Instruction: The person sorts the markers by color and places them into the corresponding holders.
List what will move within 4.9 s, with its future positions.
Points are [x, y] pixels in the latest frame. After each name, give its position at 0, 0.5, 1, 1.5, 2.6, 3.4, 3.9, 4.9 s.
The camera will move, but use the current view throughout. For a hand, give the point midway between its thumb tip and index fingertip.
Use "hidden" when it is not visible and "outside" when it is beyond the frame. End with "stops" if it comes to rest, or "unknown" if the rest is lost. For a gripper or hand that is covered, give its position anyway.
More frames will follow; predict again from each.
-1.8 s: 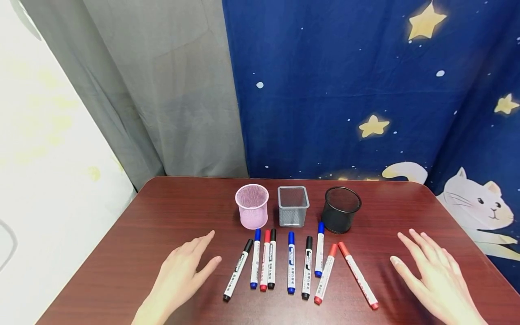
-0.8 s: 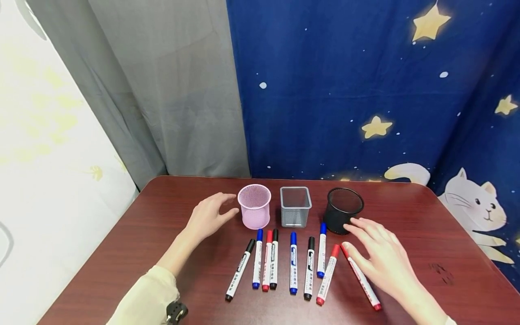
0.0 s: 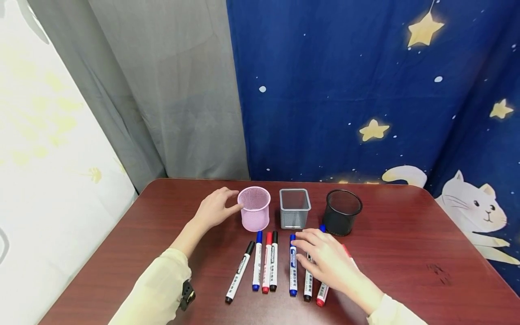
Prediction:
red-capped white marker: [267, 263] [267, 263] [267, 263] [266, 265] [268, 269] [269, 270] [276, 238] [274, 205]
right hand: [290, 250] [274, 259] [265, 262] [260, 266] [261, 270] [263, 272] [269, 240] [267, 203]

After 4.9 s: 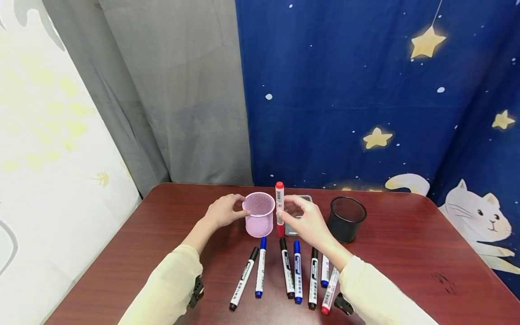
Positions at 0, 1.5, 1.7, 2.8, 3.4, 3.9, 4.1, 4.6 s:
red-capped white marker: [280, 209] [273, 189] [271, 187] [263, 207] [257, 210] stops
right hand: [273, 207] [265, 186] [264, 185] [261, 188] [269, 189] [281, 198] [287, 206] [301, 222]

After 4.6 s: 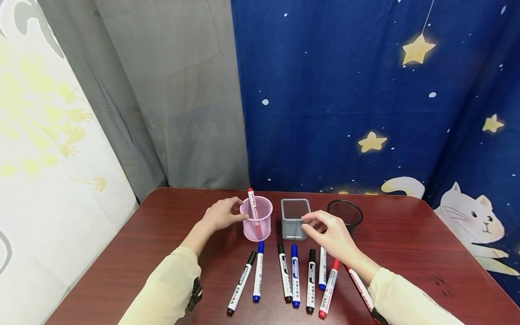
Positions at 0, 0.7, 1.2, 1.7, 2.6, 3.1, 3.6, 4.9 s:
red-capped white marker: [330, 289] [330, 289] [330, 289] [330, 289] [333, 293] [336, 294] [335, 295] [318, 283]
right hand: [298, 225] [314, 246] [321, 262] [326, 280] [328, 287] [326, 286] [325, 289] [311, 278]

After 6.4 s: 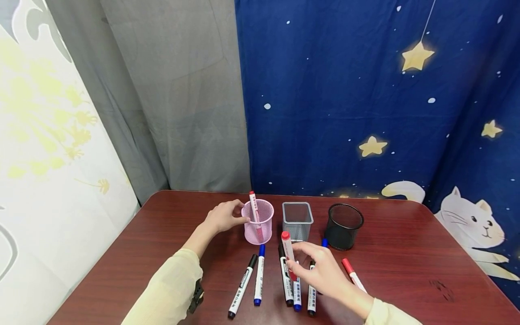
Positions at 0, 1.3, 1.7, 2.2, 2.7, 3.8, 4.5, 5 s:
red-capped white marker: [290, 256] [278, 220] [278, 208] [275, 194] [271, 188] [264, 191] [255, 215] [255, 215]
right hand: [283, 258] [270, 220] [271, 209] [268, 195] [264, 188] [257, 191] [260, 195] [266, 202]

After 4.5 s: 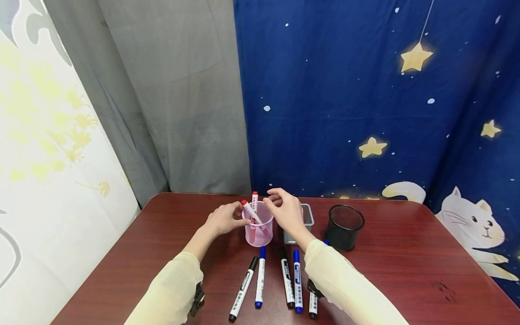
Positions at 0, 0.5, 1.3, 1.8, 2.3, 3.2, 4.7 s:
red-capped white marker: [372, 304] [372, 304] [372, 304] [372, 304] [372, 304] [372, 304] [367, 294]
right hand: [261, 197] [266, 203] [284, 213] [299, 229] [319, 244] [352, 283] [357, 291]

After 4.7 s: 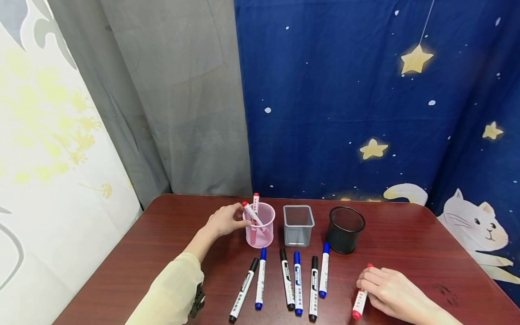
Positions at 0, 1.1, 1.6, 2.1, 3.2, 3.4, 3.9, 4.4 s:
red-capped white marker: [362, 292] [317, 262] [306, 242] [300, 222] [282, 192] [277, 192] [264, 195] [264, 198]
right hand: [358, 293] [318, 264] [309, 246] [300, 226] [281, 195] [276, 194] [263, 197] [261, 200]

